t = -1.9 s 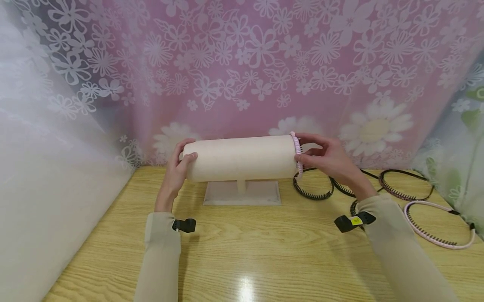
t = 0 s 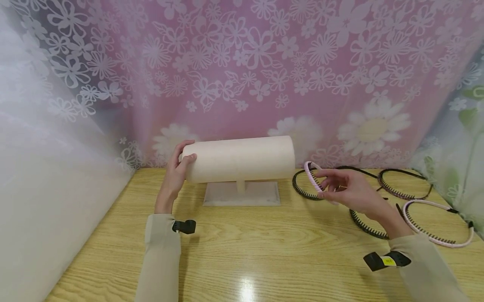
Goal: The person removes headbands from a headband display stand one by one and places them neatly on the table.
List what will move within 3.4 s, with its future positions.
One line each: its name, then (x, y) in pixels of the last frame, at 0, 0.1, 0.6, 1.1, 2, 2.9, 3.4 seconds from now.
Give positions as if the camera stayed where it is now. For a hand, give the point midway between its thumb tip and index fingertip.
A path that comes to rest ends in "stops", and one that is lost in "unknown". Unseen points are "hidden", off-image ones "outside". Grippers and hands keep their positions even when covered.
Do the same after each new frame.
light pink toothed headband: (315, 179) (316, 180) (317, 189) (315, 201) (313, 216) (315, 215) (317, 216)
right hand: (321, 186) (321, 188) (321, 199) (321, 212) (312, 231) (315, 231) (320, 232)

